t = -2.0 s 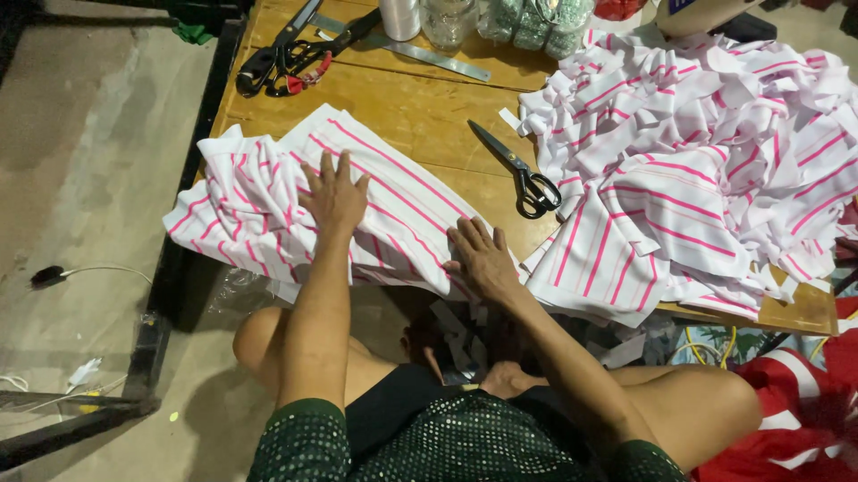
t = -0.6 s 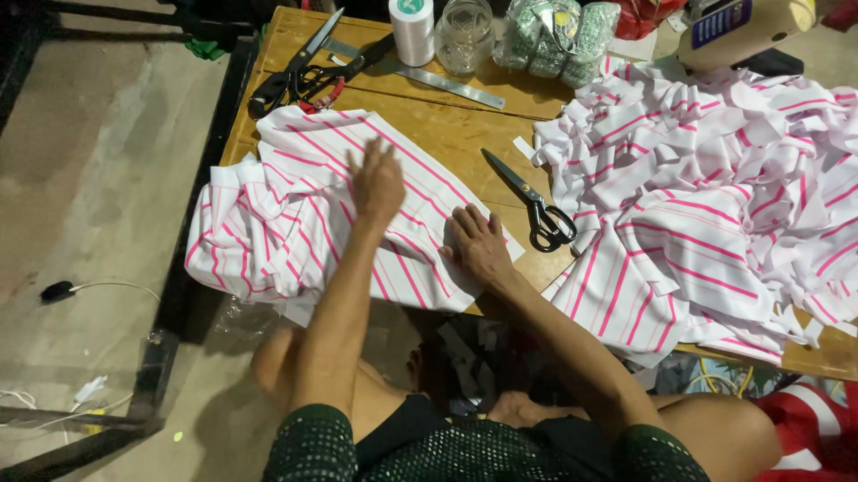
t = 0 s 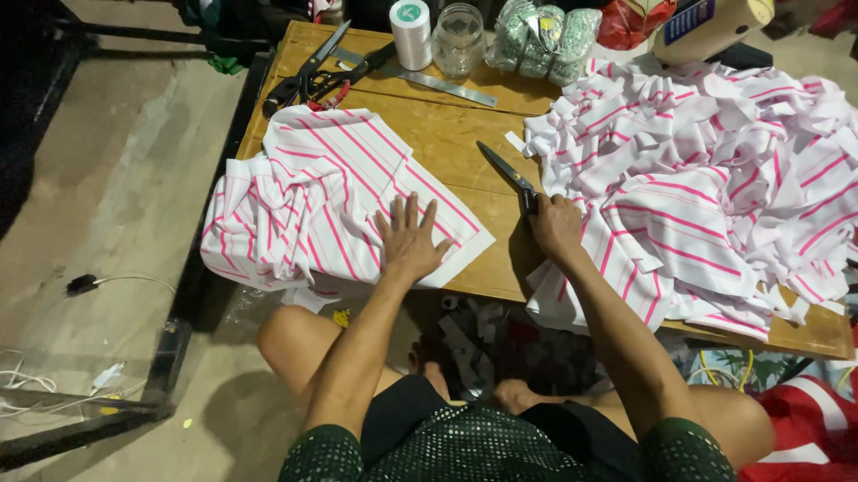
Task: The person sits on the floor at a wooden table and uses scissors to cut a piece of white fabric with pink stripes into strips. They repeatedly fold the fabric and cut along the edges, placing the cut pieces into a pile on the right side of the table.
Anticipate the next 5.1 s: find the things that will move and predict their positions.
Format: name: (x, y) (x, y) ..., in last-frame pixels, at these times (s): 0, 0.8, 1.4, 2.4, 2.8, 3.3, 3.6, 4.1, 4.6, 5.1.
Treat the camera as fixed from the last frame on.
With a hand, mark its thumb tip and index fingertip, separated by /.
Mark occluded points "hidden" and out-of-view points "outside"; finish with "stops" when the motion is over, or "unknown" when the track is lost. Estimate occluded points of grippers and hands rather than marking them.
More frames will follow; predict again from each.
black scissors with dark blades: (523, 187) (559, 276) (538, 281) (522, 270) (518, 264) (513, 260) (513, 255) (507, 249) (504, 244) (501, 241)
left hand: (451, 241)/(433, 202) (491, 254)/(483, 246) (491, 254)/(487, 253) (489, 255)/(490, 251) (490, 256)/(492, 251) (495, 261)/(494, 253) (496, 265)/(496, 253) (490, 261)/(497, 251) (487, 258)/(493, 250) (489, 256)/(488, 251)
right hand: (532, 216)/(539, 198) (551, 293)/(575, 307) (537, 308)/(559, 322) (519, 291)/(541, 305) (511, 285)/(530, 295) (508, 278)/(527, 293) (511, 270)/(527, 285) (504, 265)/(523, 278) (505, 260)/(519, 274) (498, 259)/(513, 272)

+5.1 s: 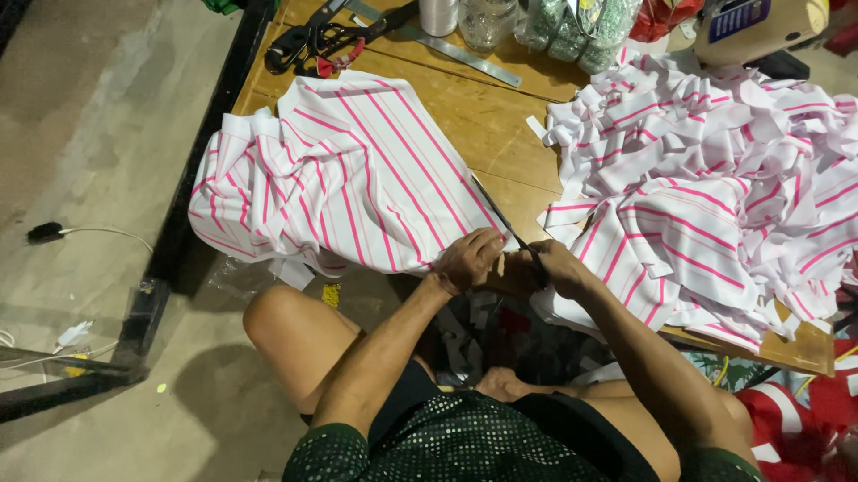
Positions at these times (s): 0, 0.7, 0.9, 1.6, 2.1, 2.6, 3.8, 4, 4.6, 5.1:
black scissors with dark blades: (516, 238) (507, 236) (506, 234) (510, 243) (501, 229) (497, 224) (493, 218) (494, 215) (487, 208) (486, 204)
left hand: (504, 253)/(502, 247) (457, 206)/(429, 163) (458, 206)/(428, 163) unknown
right hand: (508, 255)/(521, 269) (509, 259)/(514, 269) (510, 259)/(511, 268) (507, 262)/(521, 275) (493, 247)/(507, 261) (490, 244)/(505, 258) (487, 238)/(504, 251) (479, 234)/(496, 248) (479, 224)/(492, 238) (477, 219)/(490, 233)

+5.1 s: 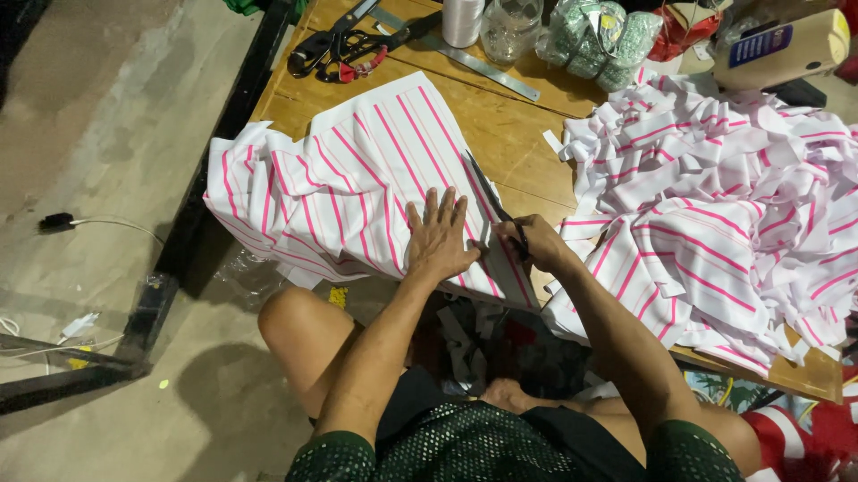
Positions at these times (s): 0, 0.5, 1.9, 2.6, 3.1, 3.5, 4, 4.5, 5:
black scissors with dark blades: (503, 212) (494, 200) (484, 177) (482, 170) (477, 160) (472, 152) (472, 150) (466, 132) (464, 128)
left hand: (479, 253)/(463, 199) (482, 255)/(464, 199) (487, 255)/(463, 211) (489, 255)/(466, 215) (487, 255)/(466, 213) (483, 244)/(468, 207) (440, 154)/(416, 117) stops
right hand: (494, 227)/(505, 241) (487, 216)/(500, 228) (475, 194)/(487, 208) (476, 186)/(487, 198) (472, 177)/(481, 187) (467, 172)/(476, 183) (464, 170)/(479, 185) (455, 153)/(470, 171) (456, 149)/(469, 164)

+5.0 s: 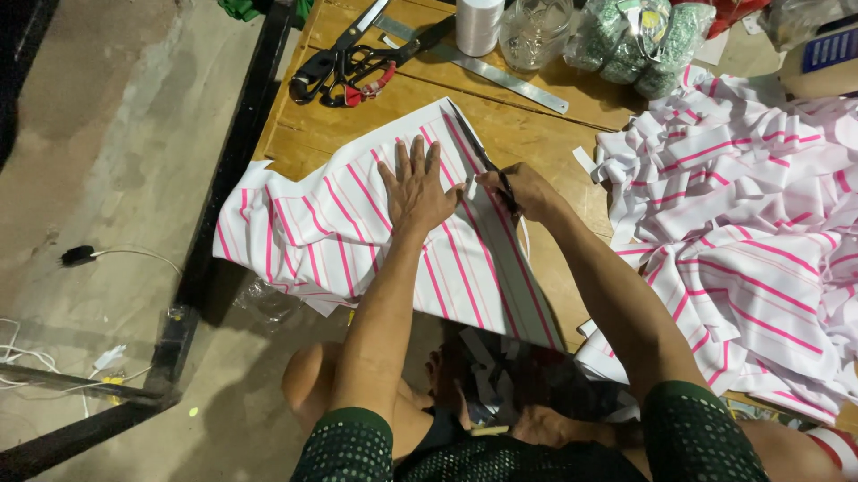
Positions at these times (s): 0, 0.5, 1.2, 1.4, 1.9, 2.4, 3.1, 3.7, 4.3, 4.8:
white fabric piece with pink stripes: (394, 228) (395, 225) (395, 223) (395, 223) (394, 227) (387, 240) (390, 235) (389, 240) (415, 235) (403, 227)
black scissors with dark blades: (488, 165) (485, 157) (482, 151) (483, 153) (565, 189) (561, 199) (564, 205) stops
thin white fabric strip: hidden hidden hidden hidden (498, 177) (498, 177) (603, 176) hidden hidden hidden
left hand: (462, 187)/(435, 144) (459, 191)/(435, 143) (455, 194)/(436, 143) (457, 188)/(436, 141) (462, 186)/(434, 146) (469, 208)/(441, 169) (468, 203)/(441, 164) (465, 204)/(439, 166) (513, 330)/(522, 315) (491, 224)/(487, 188)
right hand: (478, 180)/(494, 194) (476, 173)/(492, 187) (475, 166)/(486, 177) (477, 166)/(488, 176) (576, 224)/(580, 216) (560, 227)/(563, 228) (653, 159)/(657, 150) (455, 308)/(470, 280) (478, 225)/(470, 206) (457, 309)/(463, 291)

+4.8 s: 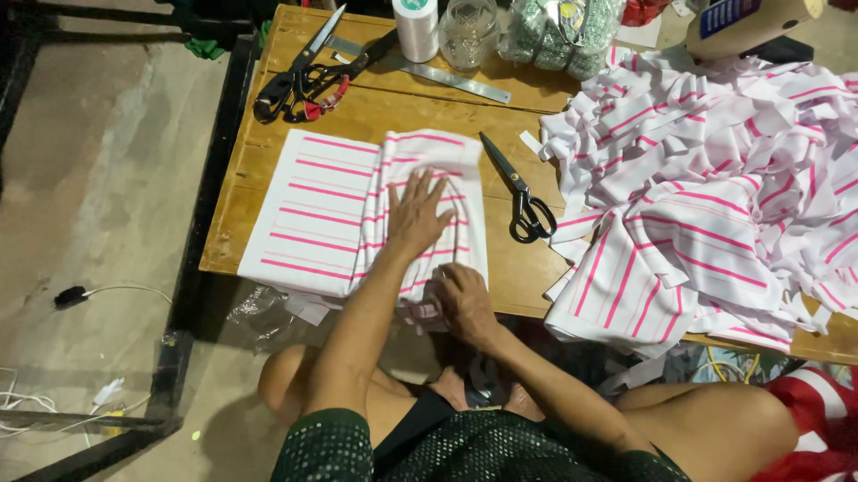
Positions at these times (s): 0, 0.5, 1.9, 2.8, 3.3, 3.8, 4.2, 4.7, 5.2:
white fabric piece with pink stripes: (371, 225) (382, 224) (346, 218) (343, 221) (341, 225) stops
black scissors with dark blades: (520, 189) (520, 189) (520, 189) (520, 189) (519, 187) (523, 208) (580, 269) (577, 292) (570, 284)
left hand: (452, 212)/(445, 180) (441, 220)/(438, 194) (307, 165)/(291, 144) (339, 186)/(318, 163) (452, 241)/(425, 202) (438, 243)/(415, 202) (468, 255)/(438, 217) (487, 267)/(448, 222) (488, 267)/(448, 222)
right hand: (432, 296)/(436, 278) (444, 218)/(439, 213) (425, 286)/(427, 237) (434, 293)/(435, 246) (513, 223)/(517, 216) (522, 227)/(529, 226) (582, 291)/(603, 302) (583, 318)/(604, 321) (574, 311)/(593, 314)

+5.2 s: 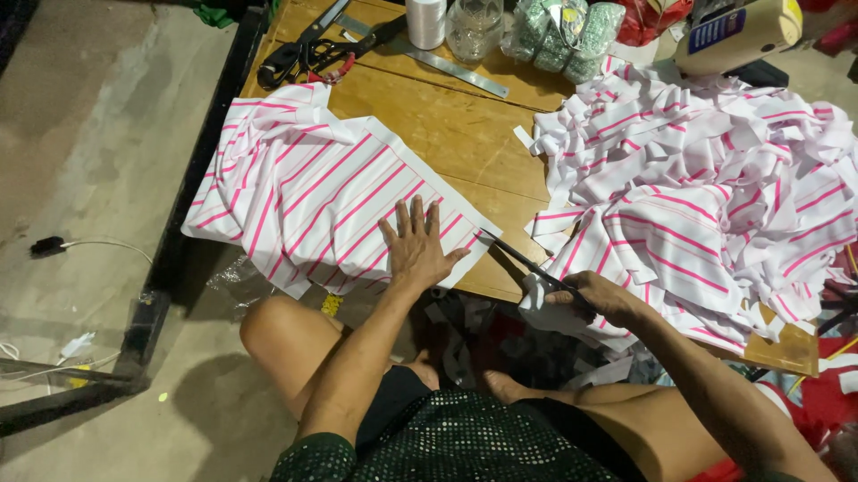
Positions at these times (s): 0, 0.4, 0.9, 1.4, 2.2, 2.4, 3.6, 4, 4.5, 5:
black scissors with dark blades: (543, 274) (540, 277) (532, 273) (526, 271) (510, 260) (507, 256) (477, 231) (468, 222) (455, 212) (456, 213)
left hand: (467, 251)/(433, 204) (471, 253)/(436, 207) (478, 261)/(443, 212) (482, 270)/(448, 218) (485, 277)/(451, 225) (485, 277)/(452, 225) (479, 286)/(463, 233) (483, 283)/(460, 248) (483, 284)/(459, 256) (485, 293)/(465, 264)
right hand: (544, 301)/(563, 306) (541, 306)/(559, 312) (541, 298)/(554, 305) (531, 299)/(545, 304) (511, 282)/(527, 289) (511, 278)/(524, 286) (477, 251)/(495, 257) (470, 241)/(486, 247) (449, 231)/(471, 240) (457, 228)/(468, 237)

